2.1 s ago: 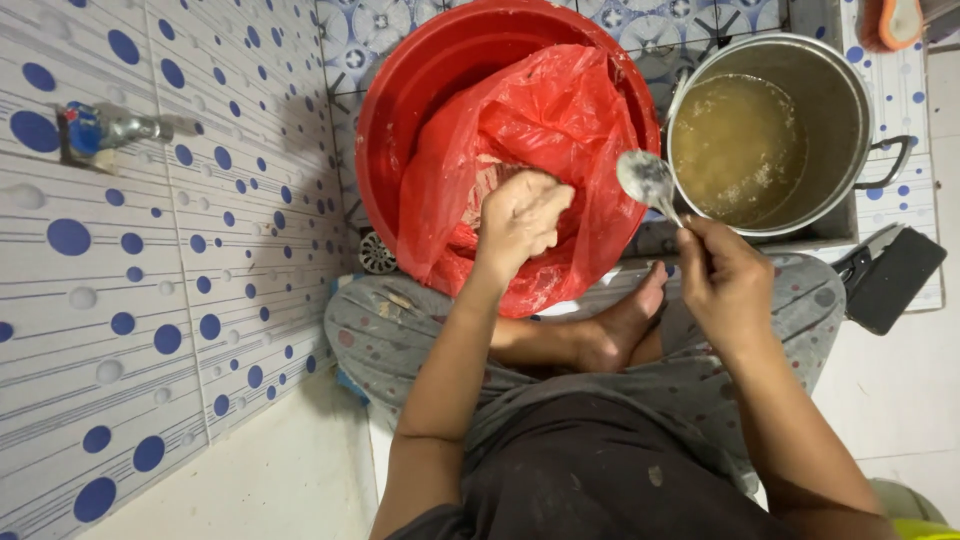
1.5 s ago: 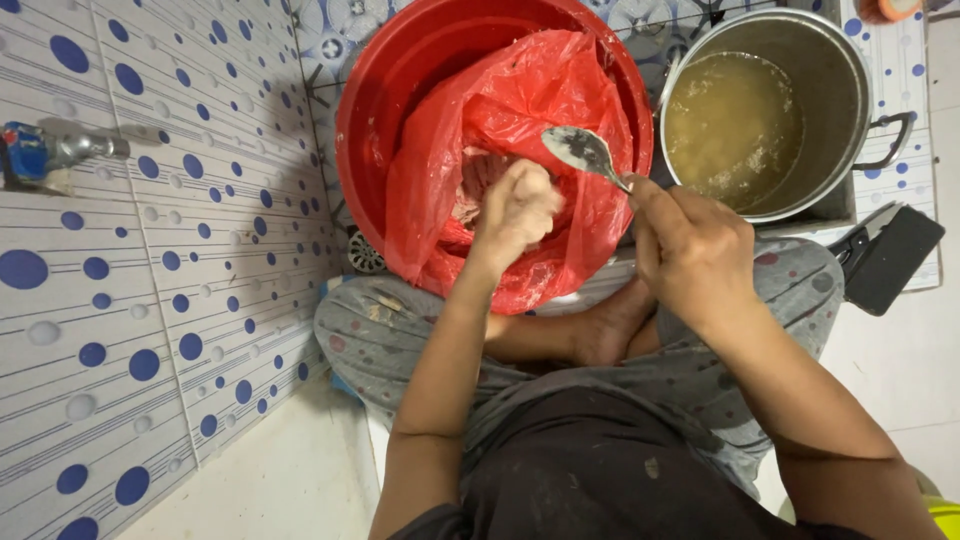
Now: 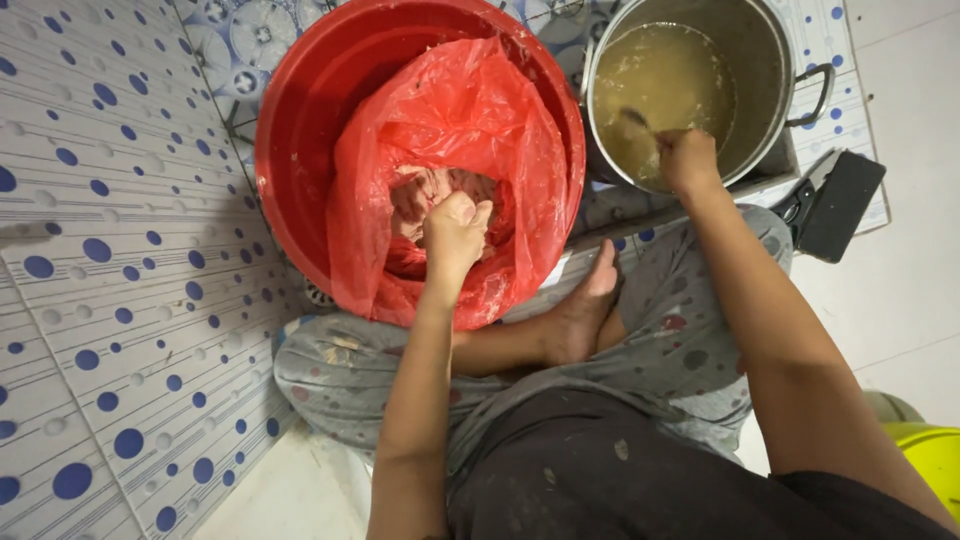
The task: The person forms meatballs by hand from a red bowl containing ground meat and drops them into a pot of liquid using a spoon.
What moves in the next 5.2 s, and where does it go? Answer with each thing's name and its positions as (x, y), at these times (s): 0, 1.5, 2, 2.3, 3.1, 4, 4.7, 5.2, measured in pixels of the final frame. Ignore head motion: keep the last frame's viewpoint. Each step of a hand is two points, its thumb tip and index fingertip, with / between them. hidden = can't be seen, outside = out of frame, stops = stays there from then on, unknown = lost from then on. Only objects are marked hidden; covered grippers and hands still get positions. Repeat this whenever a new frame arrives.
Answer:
metal spoon: (642, 125) (602, 330) (605, 329) (600, 330) (605, 324) (493, 284) (646, 133) (564, 206)
lump of meat paste: (462, 213) (478, 297) (486, 301) (480, 314) (471, 312) (474, 269) (464, 235) (455, 236)
raw meatball: hidden hidden hidden (476, 336) (465, 332) (467, 270) (634, 130) (659, 126)
left hand: (478, 200)/(469, 215) (498, 277)/(493, 273) (508, 288)/(509, 284) (523, 303)/(504, 305) (514, 300)/(492, 313) (505, 261)/(498, 259) (482, 226)/(475, 241) (485, 218)/(463, 220)
right hand: (666, 140)/(655, 133) (647, 355)/(633, 340) (645, 356)/(635, 343) (642, 353)/(633, 343) (646, 349)/(636, 338) (566, 321)/(550, 316) (671, 157)/(661, 148) (612, 232)/(600, 227)

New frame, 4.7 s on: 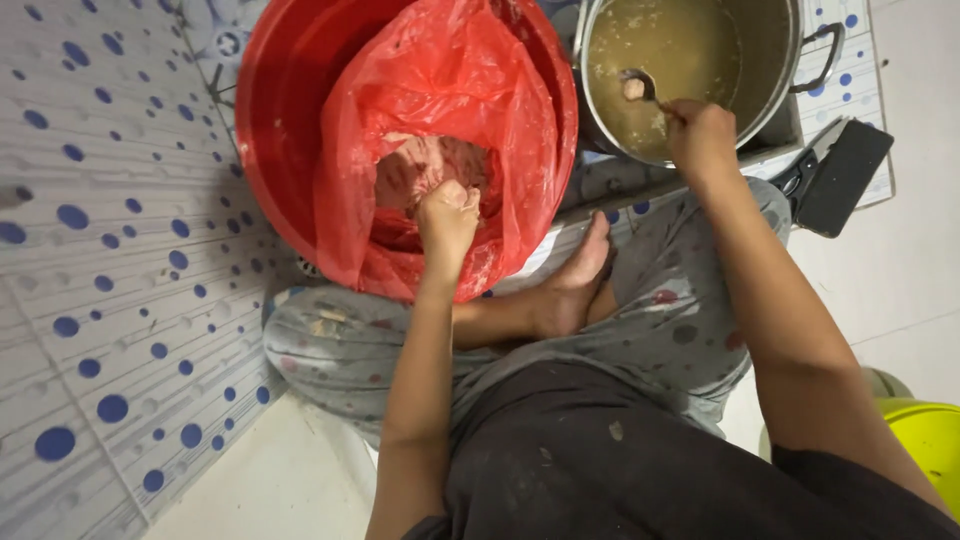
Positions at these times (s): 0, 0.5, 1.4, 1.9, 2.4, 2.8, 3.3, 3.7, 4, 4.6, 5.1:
metal spoon: (646, 93) (554, 168) (627, 142) (684, 102) (682, 99) (673, 103) (507, 177) (496, 203) (598, 122) (681, 72) (670, 86)
lump of meat paste: (454, 199) (443, 199) (461, 226) (491, 210) (485, 196) (474, 197) (474, 201) hidden hidden hidden hidden
raw meatball: (633, 89) (656, 81) hidden hidden hidden hidden hidden hidden hidden hidden hidden
raw meatball: hidden hidden hidden hidden hidden (471, 189) (469, 198) (472, 200) (580, 110) hidden hidden
left hand: (473, 191)/(466, 207) (474, 181)/(451, 183) (497, 223)/(482, 225) (527, 209)/(513, 201) (513, 194)/(513, 185) (510, 192)/(494, 205) (513, 195)/(499, 194) (491, 212)/(481, 201) (472, 203)/(460, 202) (407, 124)/(425, 133) (400, 121)/(395, 120)
right hand: (671, 119)/(662, 110) (604, 195)/(591, 190) (660, 173)/(655, 169) (698, 138)/(689, 139) (695, 136)/(688, 132) (688, 142)/(682, 136) (571, 218)/(550, 208) (536, 227)/(523, 220) (630, 149)/(623, 144) (711, 121)/(692, 99) (697, 125)/(685, 106)

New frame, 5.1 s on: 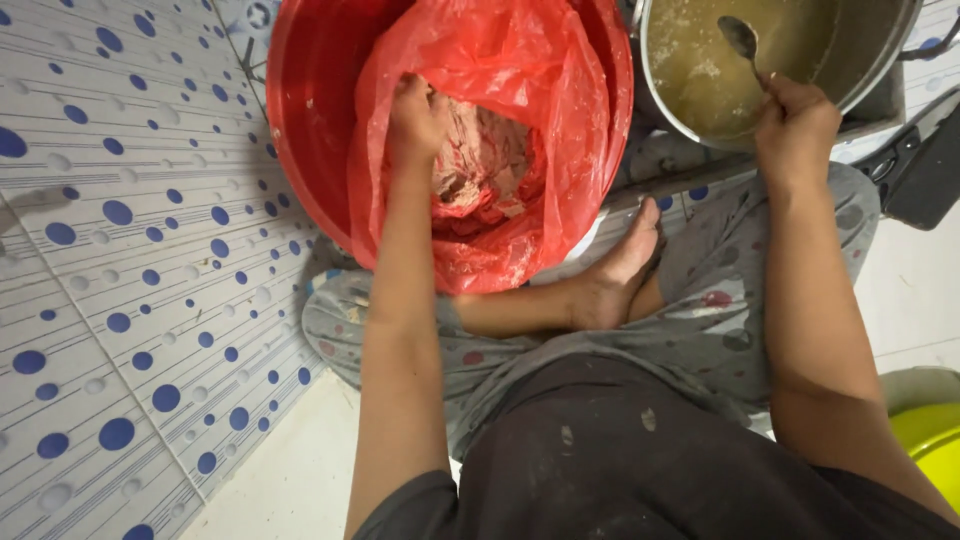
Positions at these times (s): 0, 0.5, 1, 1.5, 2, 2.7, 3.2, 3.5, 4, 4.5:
metal spoon: (746, 50) (753, 23) (731, 13) (770, 31) (773, 83) (827, 262) (888, 303) (935, 224) (620, 85) (520, 90)
lump of meat paste: hidden hidden hidden (449, 191) (429, 282) (415, 357) (439, 337) (474, 335) (465, 189) (473, 172)
left hand: (434, 93)/(429, 92) (482, 102)/(473, 98) (509, 110)/(511, 122) (469, 178)/(470, 169) (399, 250)/(403, 259) (312, 335)/(385, 345) (413, 299)/(398, 308) (417, 294)/(434, 310) (448, 149)/(456, 159) (494, 165)/(478, 155)
right hand: (775, 96)/(762, 74) (776, 79)/(761, 63) (760, 69)/(738, 64) (784, 84)/(786, 60) (771, 138)/(778, 116) (822, 313)/(833, 285) (875, 362)/(886, 327) (929, 301)/(948, 262) (696, 166)/(692, 111) (588, 142)/(576, 104)

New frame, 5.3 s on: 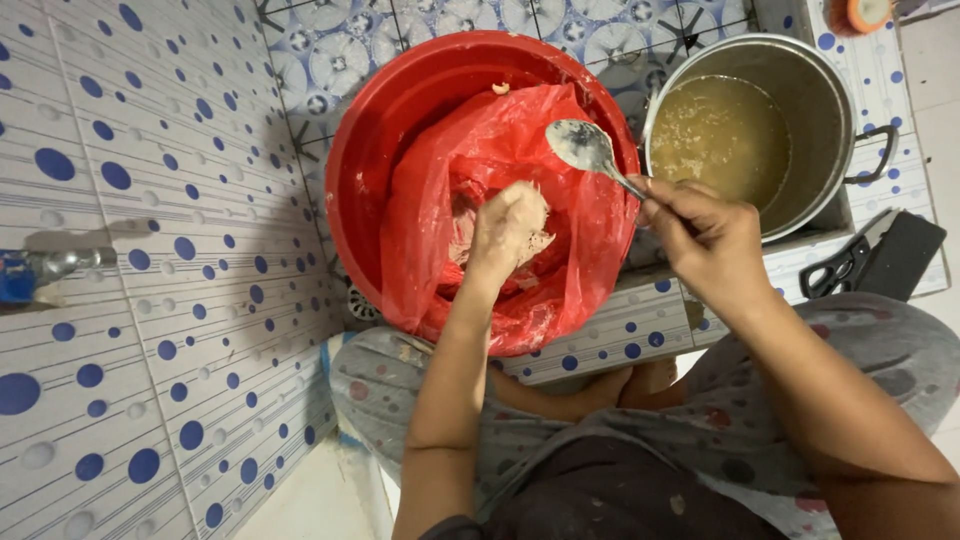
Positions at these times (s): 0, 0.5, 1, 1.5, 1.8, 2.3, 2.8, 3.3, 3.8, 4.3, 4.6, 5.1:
metal spoon: (597, 159) (565, 198) (573, 231) (696, 175) (712, 183) (713, 177) (734, 144) (732, 140) (732, 135) (732, 135) (732, 136) (713, 122)
lump of meat paste: (523, 222) (537, 229) (538, 214) (515, 224) (516, 232) (518, 250) (511, 241) (522, 242) (520, 243) (519, 242) (521, 248) (520, 240)
raw meatball: hidden (533, 215) (551, 225) (679, 170) (705, 158) hidden hidden hidden hidden hidden hidden hidden
left hand: (537, 198)/(535, 205) (587, 218)/(559, 220) (558, 223)/(553, 217) (536, 235)/(523, 225) (501, 261)/(484, 240) (521, 218)/(529, 237) (537, 219)/(514, 223) (548, 227)/(542, 220) (532, 230)/(534, 237) (545, 239)/(535, 233) (550, 237)/(540, 225) (552, 226)/(541, 216)
right hand: (643, 208)/(630, 183) (631, 236)/(605, 228) (626, 247)/(612, 238) (719, 195)/(710, 184) (736, 202)/(726, 196) (736, 198)/(725, 192) (765, 173)/(753, 158) (762, 167)/(749, 158) (763, 164)/(752, 152) (763, 163)/(752, 152) (762, 161)/(752, 151) (744, 162)/(735, 145)

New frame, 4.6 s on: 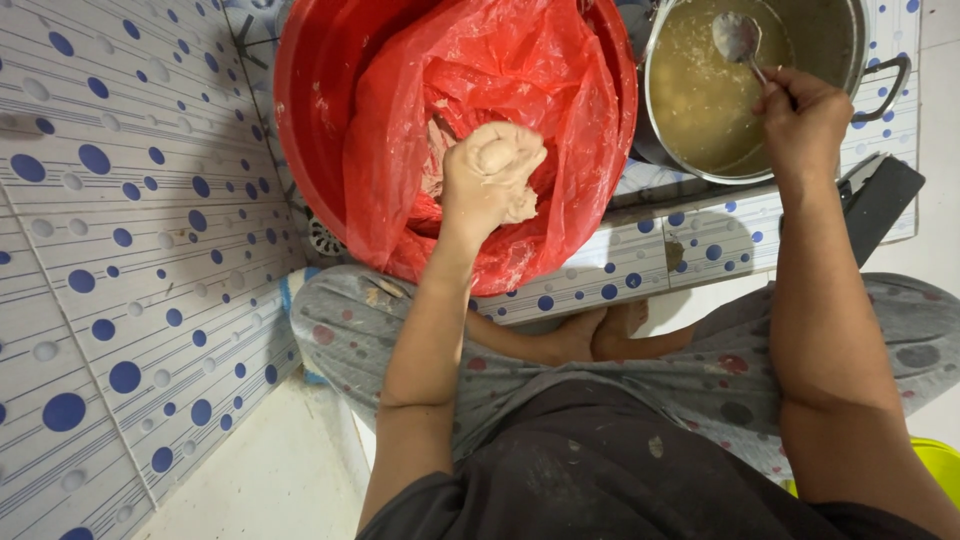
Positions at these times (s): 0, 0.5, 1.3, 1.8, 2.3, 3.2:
metal spoon: (744, 51) (734, 25) (553, 164) (704, 103) (590, 150) (639, 118)
raw meatball: (495, 154) (507, 155) (527, 156) (691, 94) hidden hidden
left hand: (540, 156)/(530, 141) (544, 142)/(531, 131) (530, 171)/(526, 156) (520, 150)/(508, 162) (519, 121)/(504, 139) (549, 147)/(529, 147)
right hand: (771, 82)/(763, 71) (762, 75)/(755, 54) (597, 190)/(585, 189) (726, 130)/(719, 119) (634, 182)/(625, 182) (683, 153)/(671, 146)

